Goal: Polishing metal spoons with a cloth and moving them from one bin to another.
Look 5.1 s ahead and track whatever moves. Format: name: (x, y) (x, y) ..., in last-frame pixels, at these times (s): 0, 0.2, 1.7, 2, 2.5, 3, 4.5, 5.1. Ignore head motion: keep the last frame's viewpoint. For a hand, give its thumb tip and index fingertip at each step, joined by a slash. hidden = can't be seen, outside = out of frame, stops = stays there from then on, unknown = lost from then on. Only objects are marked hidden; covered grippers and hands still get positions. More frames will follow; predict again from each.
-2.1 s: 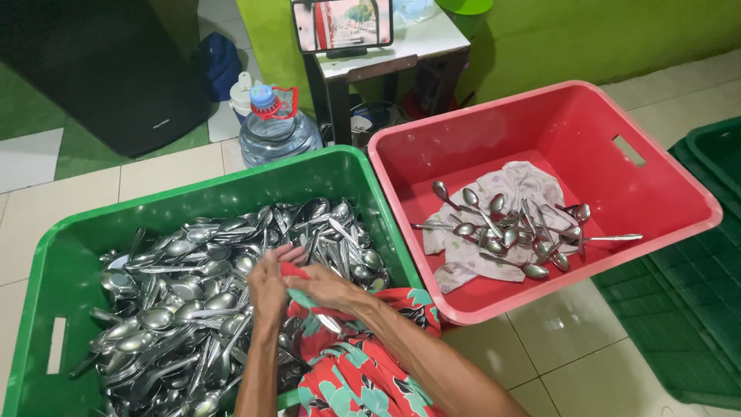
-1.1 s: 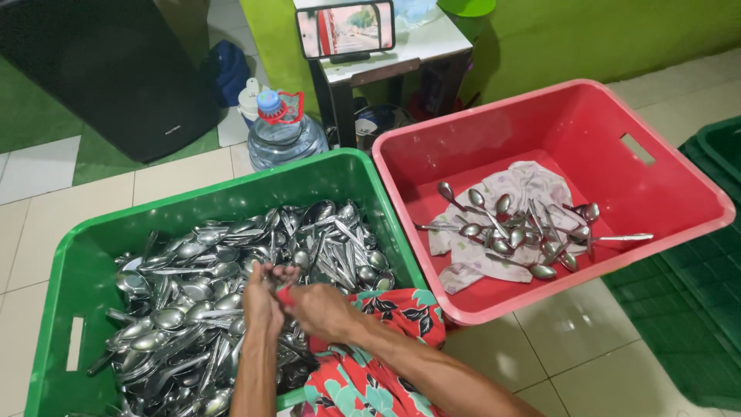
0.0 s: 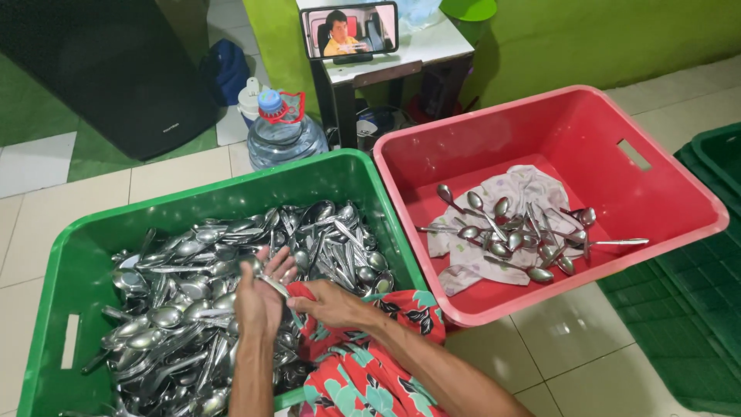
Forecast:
metal spoon: (278, 287) (252, 270) (268, 277) (298, 288) (279, 277) (203, 269) (557, 196) (557, 196)
left hand: (239, 262)/(261, 248) (217, 266)/(252, 249) (252, 268)/(229, 258) (265, 263)/(274, 253) (268, 268)/(273, 261) (191, 273)/(193, 271) (338, 253)/(335, 252) (326, 257)/(323, 255)
right hand: (293, 306)/(304, 316) (309, 260)/(307, 284) (298, 298)/(303, 311) (300, 270)/(299, 249) (291, 292)/(292, 277) (301, 329)/(313, 325) (311, 335)/(319, 327) (308, 323)/(324, 323)

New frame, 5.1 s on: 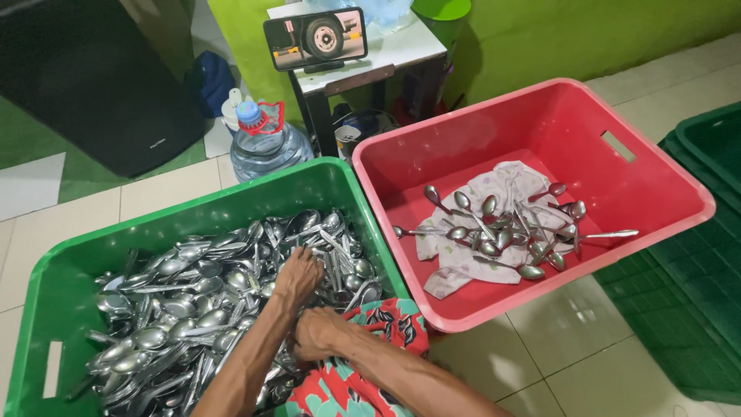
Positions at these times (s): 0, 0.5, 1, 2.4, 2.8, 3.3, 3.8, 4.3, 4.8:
red floral cloth: (359, 368) (356, 373) (343, 374) (347, 364) (342, 363) (353, 386) (349, 371) stops
metal spoon: hidden (260, 287) (259, 288) (286, 300) (291, 300) (273, 305) (302, 300) (285, 305) (259, 291)
left hand: (313, 271)/(309, 269) (259, 286)/(254, 286) (251, 296)/(250, 288) (284, 304)/(284, 296) (287, 310)/(289, 305) (264, 323)/(269, 307) (311, 313)/(299, 302) (306, 311)/(297, 323) (270, 296)/(281, 297)
right hand: (294, 342)/(311, 340) (289, 326)/(297, 323) (283, 280)/(269, 261) (291, 266)/(297, 266) (310, 248)/(312, 251) (288, 305)/(285, 299) (298, 275)/(293, 274) (297, 273)/(296, 278) (274, 307)/(268, 298)

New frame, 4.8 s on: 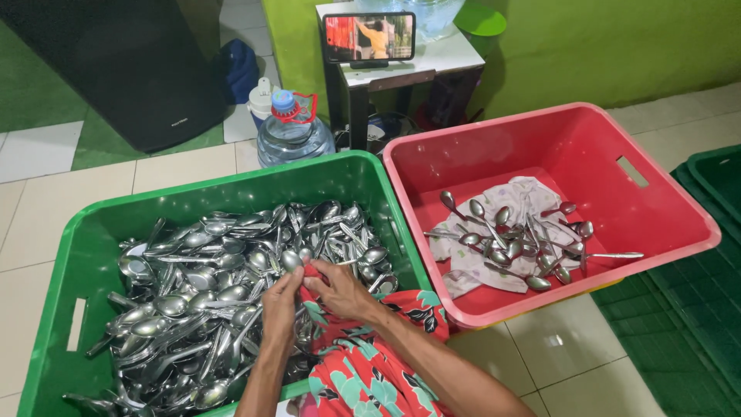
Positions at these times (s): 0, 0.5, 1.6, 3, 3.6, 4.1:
metal spoon: (293, 266) (281, 260) (312, 280) (306, 279) (312, 282) (319, 283)
left hand: (301, 273)/(310, 275) (289, 270)/(306, 256) (308, 286)/(316, 295) (301, 283)/(312, 292) (306, 287)/(315, 290) (309, 288)/(310, 290)
right hand: (309, 282)/(301, 273) (309, 284)/(304, 291) (322, 252)/(322, 256) (320, 260)/(313, 249) (325, 259)/(325, 258) (347, 242)/(339, 247)

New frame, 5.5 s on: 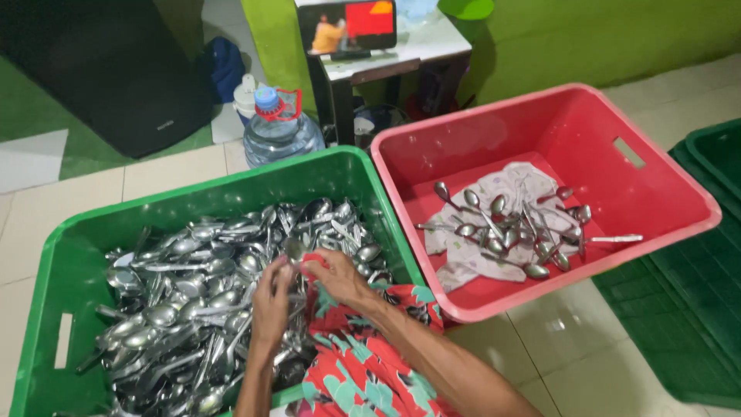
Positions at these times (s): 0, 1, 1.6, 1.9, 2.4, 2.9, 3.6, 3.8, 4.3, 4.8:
metal spoon: (291, 259) (295, 293) (310, 277) (299, 273) (302, 254) (298, 263) (284, 274) (285, 296) (296, 274) (297, 276)
left hand: (287, 272)/(289, 259) (266, 281)/(280, 276) (303, 282)/(313, 293) (300, 282)/(304, 277) (307, 275)/(318, 284) (292, 273)/(302, 278) (274, 265)/(288, 259) (265, 267)/(281, 274) (290, 273)/(305, 277) (302, 290)/(295, 260)
right hand: (307, 267)/(305, 272) (312, 265)/(303, 255) (321, 253)/(321, 255) (302, 270)/(294, 260) (322, 248)/(315, 235) (312, 266)/(306, 264) (291, 287)/(288, 295) (293, 309)/(305, 314) (308, 279)/(297, 266) (308, 270)/(299, 264)

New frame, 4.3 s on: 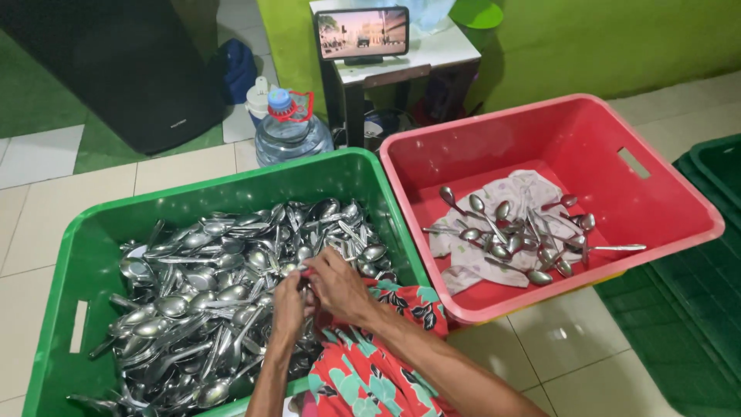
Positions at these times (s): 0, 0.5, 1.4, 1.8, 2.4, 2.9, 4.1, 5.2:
red floral cloth: (373, 357) (372, 357) (375, 360) (375, 356) (368, 319) (362, 322) (375, 348) (375, 346)
metal spoon: hidden hidden hidden hidden hidden hidden (290, 268) (305, 260)
left hand: (298, 272)/(312, 276) (309, 289)/(303, 260) (308, 287)/(308, 273) (346, 227)/(342, 201) (300, 245)/(306, 236) (279, 242)/(292, 230) (301, 288)/(302, 283) (294, 270)/(307, 282)
right hand: (315, 278)/(305, 265) (316, 269)/(307, 263) (324, 265)/(324, 263) (316, 280)/(317, 270) (370, 236)/(359, 212) (376, 247)/(367, 243) (353, 244)/(362, 235) (320, 251)/(317, 239)

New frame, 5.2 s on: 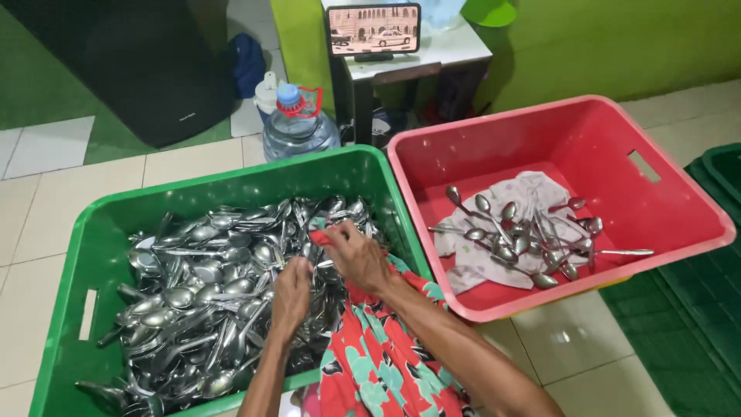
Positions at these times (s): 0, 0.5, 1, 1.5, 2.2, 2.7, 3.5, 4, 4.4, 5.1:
metal spoon: (311, 255) (319, 257) (323, 250) (328, 255) (328, 253) (326, 253) (331, 250) (332, 250) (347, 242) (295, 278)
left hand: (301, 264)/(313, 277) (318, 273)/(321, 288) (308, 272)/(317, 285) (315, 274)/(320, 292) (313, 274)/(317, 288) (311, 275)/(319, 287) (315, 271)/(321, 281) (321, 274)/(323, 279) (354, 281)/(343, 255) (261, 261)/(275, 251)
right hand: (326, 246)/(324, 234) (333, 253)/(334, 250) (351, 237)/(349, 225) (346, 240)/(345, 228) (354, 232)/(356, 223) (354, 236)/(355, 231) (357, 227)/(351, 219) (364, 223)/(358, 220) (343, 243)/(348, 247) (318, 309)/(332, 313)

